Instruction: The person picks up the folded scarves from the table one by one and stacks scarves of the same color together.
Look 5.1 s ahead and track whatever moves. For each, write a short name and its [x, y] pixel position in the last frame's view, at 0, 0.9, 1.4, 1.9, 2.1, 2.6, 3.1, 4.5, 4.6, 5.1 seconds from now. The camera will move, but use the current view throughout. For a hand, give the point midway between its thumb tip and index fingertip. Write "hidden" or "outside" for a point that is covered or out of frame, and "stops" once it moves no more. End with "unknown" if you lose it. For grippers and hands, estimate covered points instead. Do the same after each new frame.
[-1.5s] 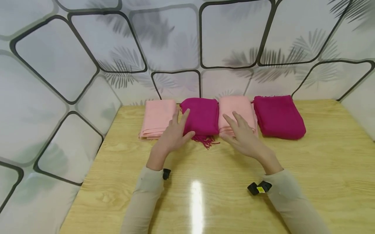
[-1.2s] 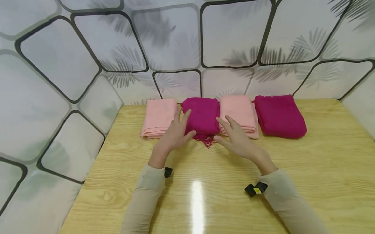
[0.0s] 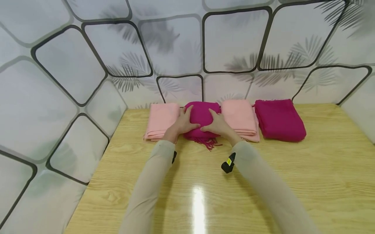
folded magenta scarf: [202, 120] [201, 120] [202, 121] [203, 121] [202, 119] [203, 123] [204, 124] [201, 133] [201, 134] [201, 141]
left hand: [196, 114] [194, 117] [198, 116] [201, 117] [199, 115] [203, 119] [204, 121] [201, 130] [201, 131] [202, 139]
right hand: [205, 118] [203, 119] [203, 116] [204, 116] [203, 113] [206, 117] [207, 120] [203, 128] [203, 129] [203, 137]

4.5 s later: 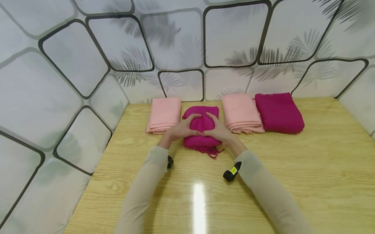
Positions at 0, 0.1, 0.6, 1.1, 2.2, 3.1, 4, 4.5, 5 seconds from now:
folded magenta scarf: [202, 127] [202, 127] [202, 135] [201, 144] [200, 159] [199, 163] stops
left hand: [202, 124] [202, 125] [203, 133] [201, 142] [196, 154] [194, 160] stops
right hand: [203, 122] [203, 123] [204, 130] [202, 140] [202, 156] [202, 161] [204, 163] stops

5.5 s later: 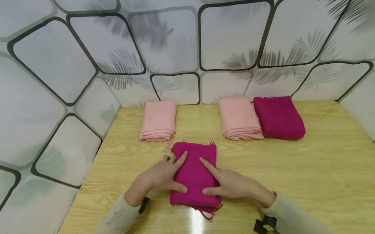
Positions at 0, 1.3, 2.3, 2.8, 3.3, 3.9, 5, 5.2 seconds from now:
left hand: [188, 170] [201, 144] [221, 110] [224, 111] [227, 112] stops
right hand: [201, 173] [224, 154] [248, 110] [249, 107] [247, 110] [243, 112] [240, 113] [239, 113]

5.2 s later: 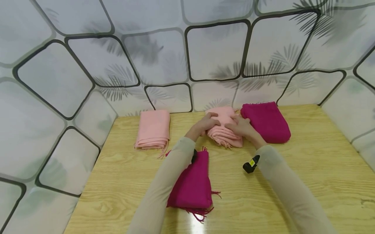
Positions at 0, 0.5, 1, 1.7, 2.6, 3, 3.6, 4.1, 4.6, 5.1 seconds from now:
folded light pink scarf: [224, 125] [223, 128] [222, 127] [223, 127] [224, 127] [225, 126] [222, 129] [219, 132] [215, 140] [215, 139]
left hand: [220, 120] [220, 118] [219, 122] [220, 123] [222, 122] [222, 121] [219, 125] [215, 127] [210, 135] [210, 135]
right hand: [228, 119] [225, 117] [224, 120] [224, 121] [226, 121] [227, 120] [225, 122] [222, 125] [218, 134] [219, 133]

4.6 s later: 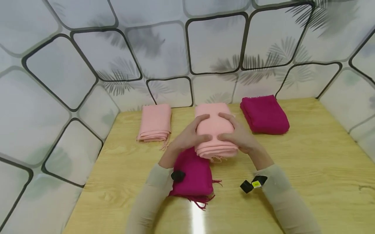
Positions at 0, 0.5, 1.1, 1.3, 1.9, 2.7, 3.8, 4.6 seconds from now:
folded light pink scarf: [215, 130] [216, 129] [221, 130] [224, 132] [232, 136] [238, 143] [242, 155] [241, 161]
left hand: [211, 126] [211, 125] [215, 128] [218, 129] [225, 134] [230, 141] [233, 154] [233, 159]
right hand: [218, 124] [219, 123] [227, 124] [231, 125] [239, 127] [244, 138] [246, 150] [243, 155]

